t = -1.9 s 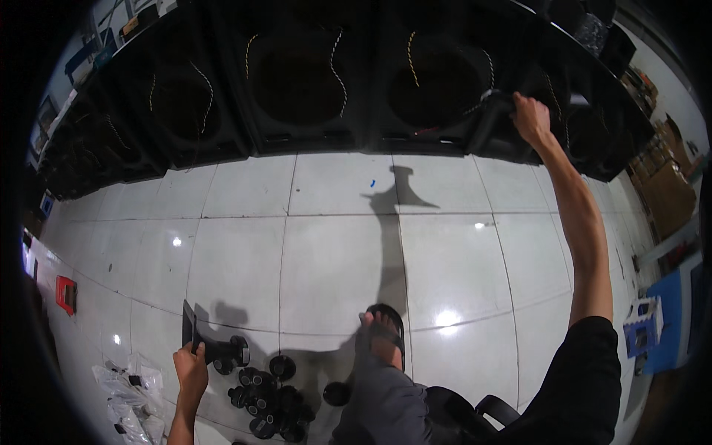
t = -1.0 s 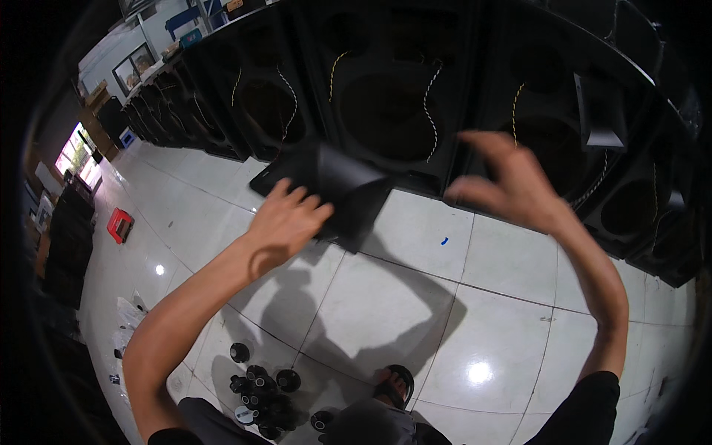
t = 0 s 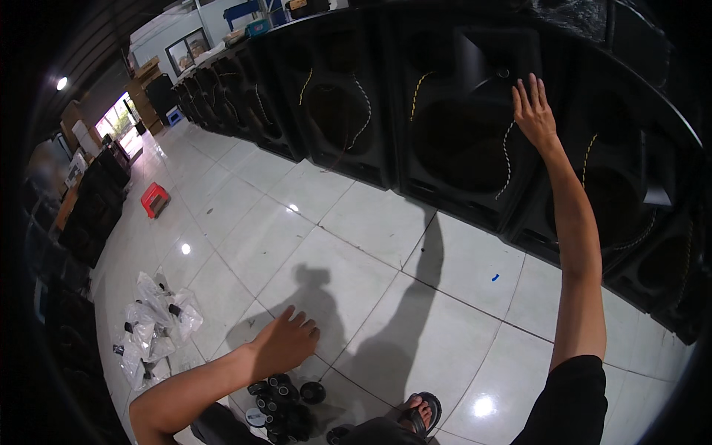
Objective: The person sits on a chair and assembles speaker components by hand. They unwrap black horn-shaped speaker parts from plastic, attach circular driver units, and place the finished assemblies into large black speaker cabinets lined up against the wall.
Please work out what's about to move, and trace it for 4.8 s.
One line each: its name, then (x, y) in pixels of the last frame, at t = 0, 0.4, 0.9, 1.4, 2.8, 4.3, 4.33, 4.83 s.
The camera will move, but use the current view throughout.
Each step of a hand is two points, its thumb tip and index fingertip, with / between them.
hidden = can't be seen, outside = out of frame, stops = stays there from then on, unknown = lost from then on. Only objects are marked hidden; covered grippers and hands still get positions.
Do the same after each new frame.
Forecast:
black plastic horn flare: (154, 327) (154, 327) (154, 327) (154, 327) (149, 333) (134, 351) (134, 350) (137, 331)
clear plastic bag with white wrapping paper: (156, 334) (156, 334) (156, 334) (156, 334) (152, 337) (136, 352) (136, 351) (140, 338)
left hand: (307, 351)/(312, 329) (273, 372)/(273, 356) (233, 392)/(227, 383) (192, 392)/(193, 379) (155, 347)/(153, 343) (116, 333)/(125, 339) (117, 332)/(125, 337) (125, 340)/(133, 319)
right hand: (522, 103)/(517, 86) (470, 229)/(470, 208) (380, 413)/(378, 395) outside outside (146, 367)/(140, 363) (145, 366)/(140, 362) (143, 355)/(145, 330)

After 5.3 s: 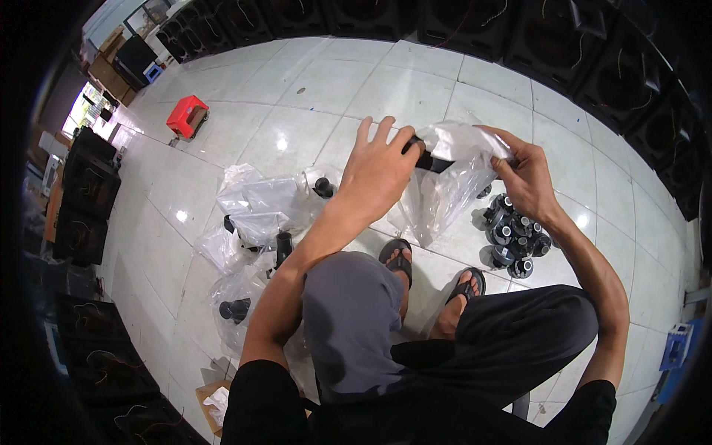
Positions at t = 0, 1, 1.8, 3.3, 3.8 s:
black plastic horn flare: (436, 159) (425, 164) (424, 166) (487, 219) (486, 233)
clear plastic bag with white wrapping paper: (447, 176) (436, 185) (433, 192) (460, 221) (470, 216)
left hand: (408, 169)/(415, 144) (413, 184)/(382, 177) (402, 164)/(371, 168) (438, 216)/(426, 195) (432, 234)/(438, 204)
right hand: (485, 159)/(477, 133) (480, 211)/(491, 196) (481, 200)/(487, 190) (500, 165)/(500, 142) (514, 165)/(501, 154)

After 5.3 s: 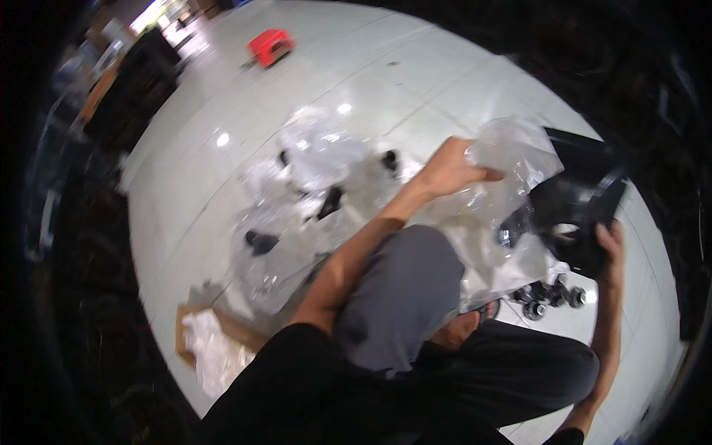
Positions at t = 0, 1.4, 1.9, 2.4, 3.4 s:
black plastic horn flare: (572, 202) (562, 171) (539, 206) (541, 203) (514, 214)
clear plastic bag with white wrapping paper: (501, 195) (225, 343) (224, 349) (230, 339) hidden
left hand: (500, 177)/(488, 156) (254, 331)/(243, 332) (211, 338)/(203, 338) (249, 342)/(237, 335) (288, 192)/(289, 175)
right hand: (603, 227)/(595, 215) (573, 182)/(560, 190) (566, 204)/(563, 211) (567, 203)/(563, 206) (518, 209)/(518, 210)

